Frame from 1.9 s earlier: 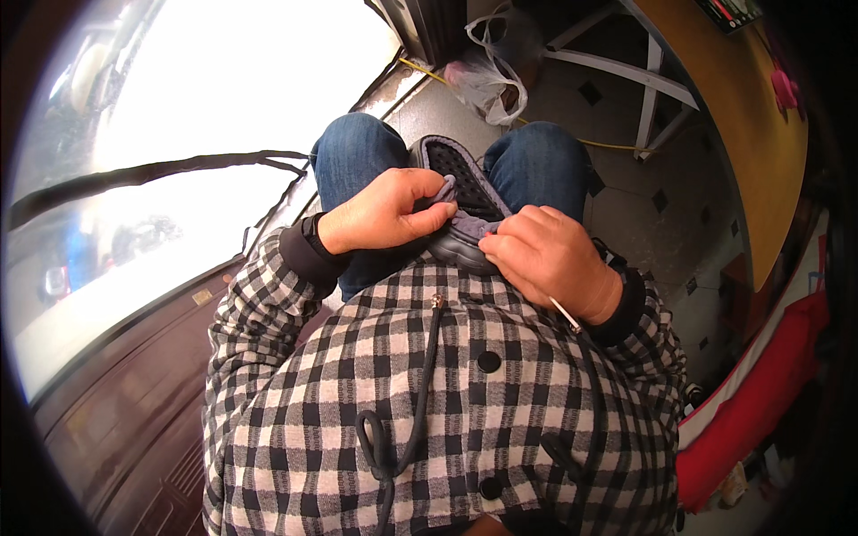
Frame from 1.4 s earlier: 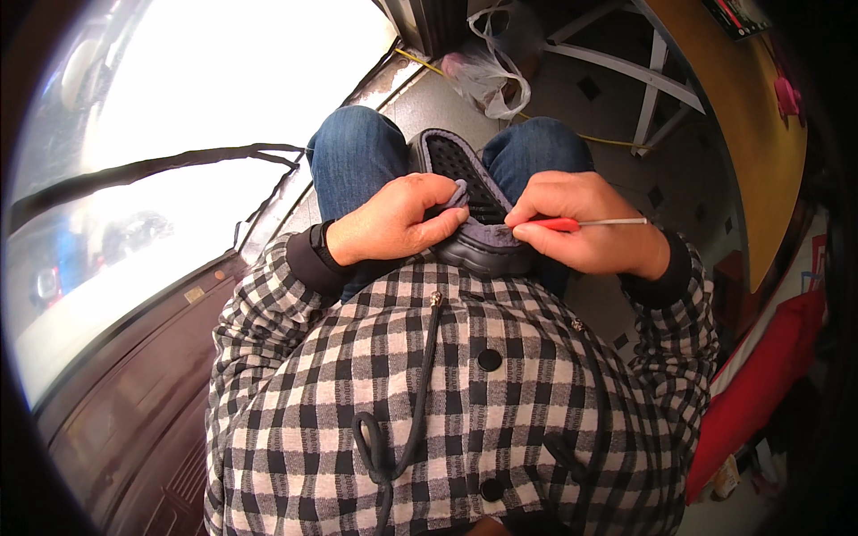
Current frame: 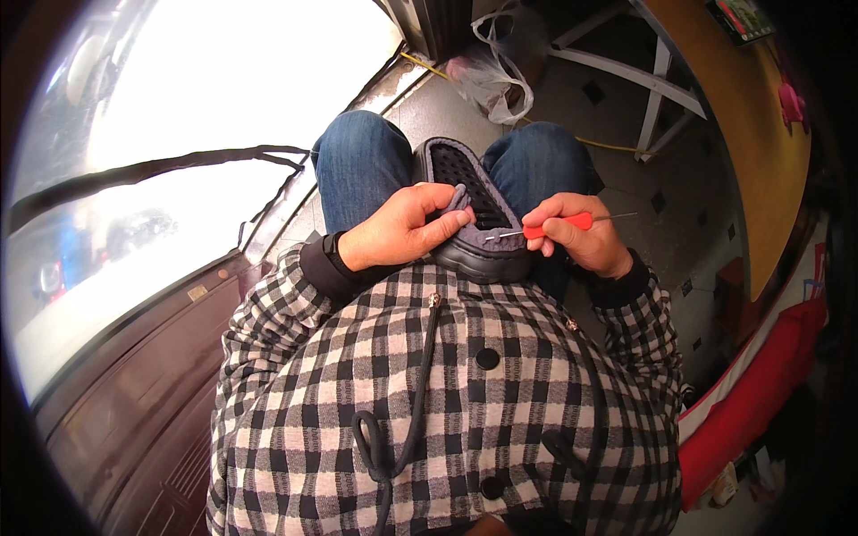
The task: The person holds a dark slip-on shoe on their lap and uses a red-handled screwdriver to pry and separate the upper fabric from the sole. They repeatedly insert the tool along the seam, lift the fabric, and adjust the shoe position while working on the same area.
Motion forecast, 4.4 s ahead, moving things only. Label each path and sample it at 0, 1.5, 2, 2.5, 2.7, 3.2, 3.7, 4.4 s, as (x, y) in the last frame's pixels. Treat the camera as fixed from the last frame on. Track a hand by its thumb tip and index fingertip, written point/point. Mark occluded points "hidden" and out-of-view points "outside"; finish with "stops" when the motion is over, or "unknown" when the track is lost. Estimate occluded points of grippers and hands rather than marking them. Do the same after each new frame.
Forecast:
red-handled metal tool: (559, 225) (536, 227) (551, 212) (534, 242) (528, 278) (502, 236) (539, 248) (554, 199)
left hand: (462, 219)/(466, 220) (464, 208)/(458, 208) (468, 212)/(470, 216) (468, 213)/(469, 215) (468, 204)/(463, 205) (461, 191)/(442, 191) (461, 202)/(449, 200) (465, 220)/(464, 216)
right hand: (544, 224)/(525, 223) (518, 229)/(504, 217) (529, 215)/(512, 218) (506, 247)/(497, 242) (501, 262)/(490, 247) (498, 257)/(489, 238) (509, 240)/(499, 228) (534, 212)/(523, 216)

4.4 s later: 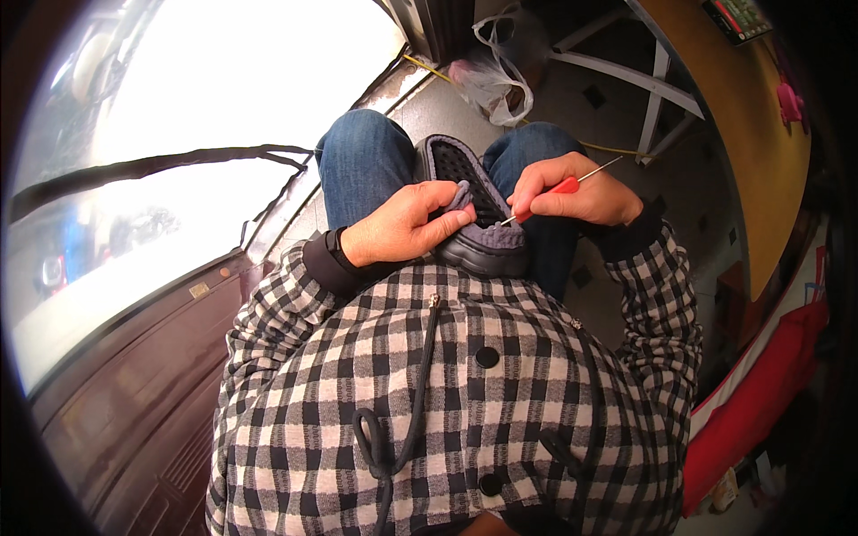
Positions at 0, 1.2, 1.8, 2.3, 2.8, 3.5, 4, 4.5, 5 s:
red-handled metal tool: (551, 197) (498, 242) (524, 236) (540, 251) (554, 256) (560, 271) (537, 226) (519, 240) (532, 217)
left hand: (464, 219)/(463, 215) (447, 187)/(465, 174) (458, 188)/(476, 181) (469, 215)/(487, 189) (487, 245)/(508, 209) (484, 249)/(503, 236) (457, 262)/(478, 234) (455, 255)/(476, 228) (458, 247)/(488, 206)
right hand: (531, 211)/(521, 214) (482, 235)/(485, 209) (503, 240)/(497, 220) (519, 258)/(521, 223) (539, 268)/(536, 235) (554, 280)/(549, 257) (530, 220)/(512, 240) (513, 234)/(492, 250) (524, 214)/(499, 215)

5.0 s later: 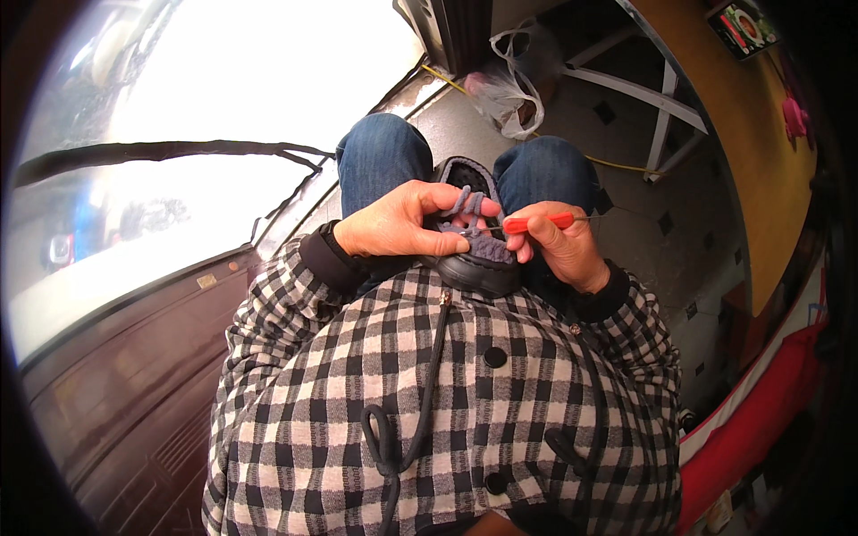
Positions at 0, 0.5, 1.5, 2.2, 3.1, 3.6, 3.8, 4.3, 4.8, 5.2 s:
dark slip-on shoe with grey knitted trim: (473, 225) (475, 228) (475, 234) (479, 235) (479, 231) (485, 223) (496, 238) (501, 247) (503, 238) (502, 250)
red-handled metal tool: (539, 224) (554, 226) (561, 270) (571, 236) (534, 263) (530, 235) (540, 226) (532, 227) (544, 235) (531, 242)
left hand: (467, 250)/(497, 211) (466, 252)/(499, 215) (472, 252)/(501, 228) (483, 267)/(509, 252) (480, 238)/(486, 231) (485, 237)/(509, 214) (486, 236)/(511, 208) (493, 234)/(510, 221) (476, 216)/(476, 225) (496, 221)/(491, 235)
right hand: (532, 220)/(507, 221) (540, 239)/(522, 224) (539, 280)/(527, 257) (557, 247)/(535, 244) (538, 265)/(514, 253) (525, 238)/(518, 220) (531, 236)/(523, 211) (534, 240)/(515, 221) (553, 237)/(532, 212) (534, 248)/(508, 230)

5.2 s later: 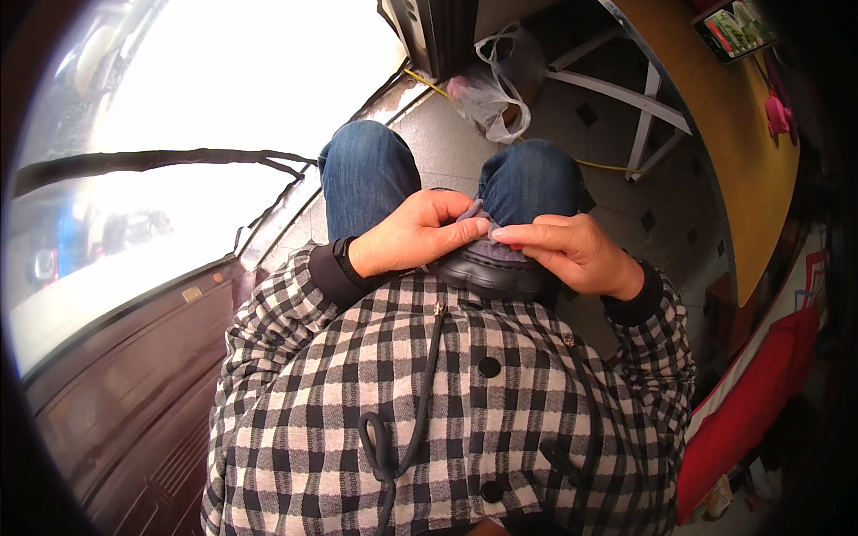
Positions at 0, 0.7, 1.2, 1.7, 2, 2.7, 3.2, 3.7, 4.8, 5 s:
dark slip-on shoe with grey knitted trim: (492, 255) (485, 256) (486, 258) (484, 252) (484, 249) (471, 242) (464, 234) (473, 241) (476, 253) (477, 253)
red-handled metal tool: (521, 247) (546, 256) (553, 265) (560, 274) (541, 286) (511, 276) (510, 276) (546, 239) (555, 243) (564, 263)
left hand: (486, 226)/(481, 239) (486, 236)/(488, 250) (490, 240)/(488, 253) (484, 249)/(488, 243) (481, 248)/(487, 241) (473, 222)/(471, 228) (455, 222)/(437, 229) (462, 233)/(464, 235) (467, 249)/(474, 253) (466, 245)/(474, 252)
right hand: (524, 252)/(498, 235) (555, 254)/(513, 252) (566, 264)/(519, 257) (554, 302)/(526, 285) (561, 291)/(515, 290) (511, 284)/(496, 267) (498, 272)/(487, 251) (523, 249)/(507, 239) (542, 247)/(525, 246) (536, 272)/(529, 263)

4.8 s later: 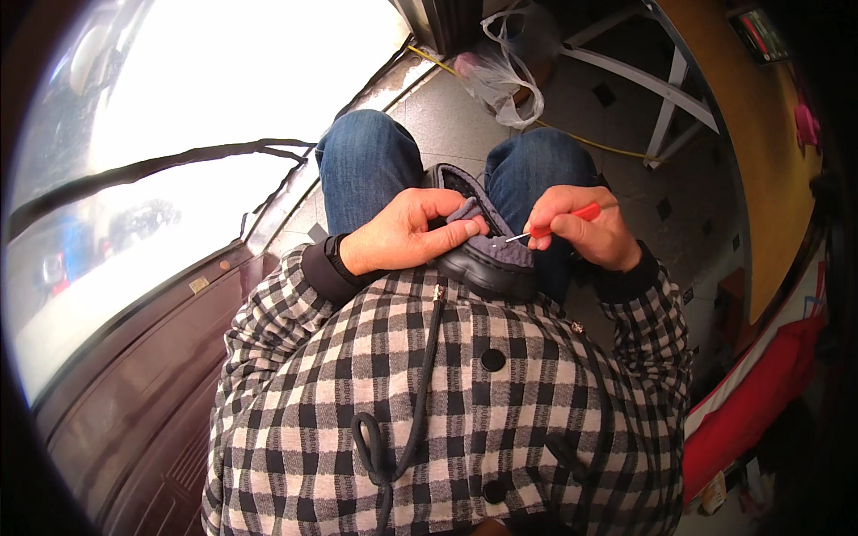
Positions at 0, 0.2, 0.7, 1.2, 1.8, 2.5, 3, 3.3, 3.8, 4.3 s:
dark slip-on shoe with grey knitted trim: (483, 234) (484, 234) (483, 237) (472, 235) (480, 222) (471, 212) (479, 236) (479, 244) (486, 254) (484, 255)
red-handled metal tool: (566, 221) (575, 244) (586, 228) (533, 250) (536, 230) (517, 235) (547, 246) (566, 254) (580, 262) (594, 258)
left hand: (473, 230)/(481, 234) (471, 226)/(480, 233) (476, 233)/(484, 233) (465, 210)/(477, 217) (465, 186)/(475, 199) (457, 189)/(467, 193) (479, 196)/(487, 213) (480, 204)/(491, 222) (497, 258)/(507, 245) (489, 261)/(499, 258)
right hand: (552, 226)/(534, 226) (546, 253)/(537, 244) (563, 243)/(549, 236) (512, 266)/(511, 248) (529, 227)/(524, 209) (502, 248)/(503, 209) (531, 265)/(518, 229) (548, 273)/(536, 239) (558, 287)/(544, 247) (588, 285)/(561, 255)

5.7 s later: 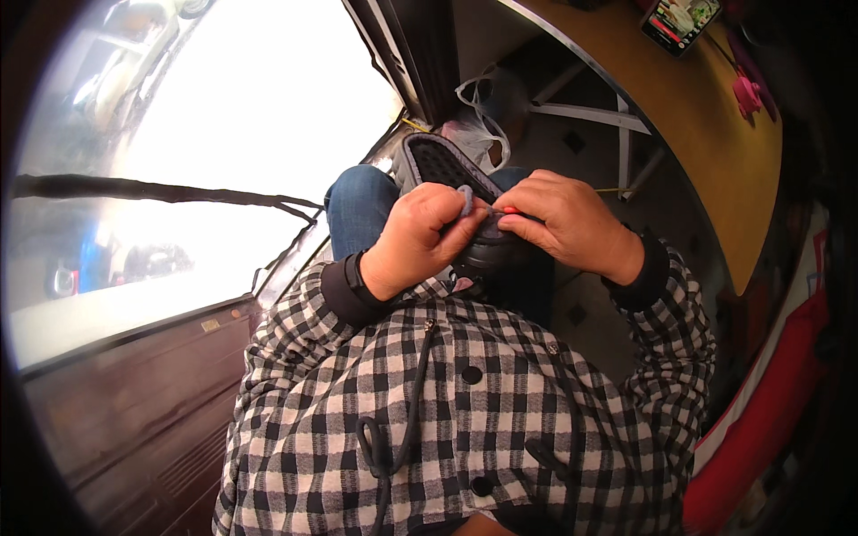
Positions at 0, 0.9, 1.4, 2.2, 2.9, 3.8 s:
dark slip-on shoe with grey knitted trim: (461, 204) (472, 265) (471, 269) (466, 259) (461, 268) (446, 259)
red-handled metal tool: (513, 212) (526, 270) (515, 275) (498, 253) (509, 274) (506, 274)
left hand: (481, 217)/(470, 218) (464, 288)/(486, 258) (467, 277)/(482, 250) (448, 252)/(455, 246) (452, 295)/(466, 270) (463, 292)/(466, 280)
right hand: (501, 226)/(502, 211) (511, 282)/(506, 276) (521, 272)/(505, 267) (499, 259)/(481, 235) (507, 280)/(491, 273) (504, 279)/(492, 275)

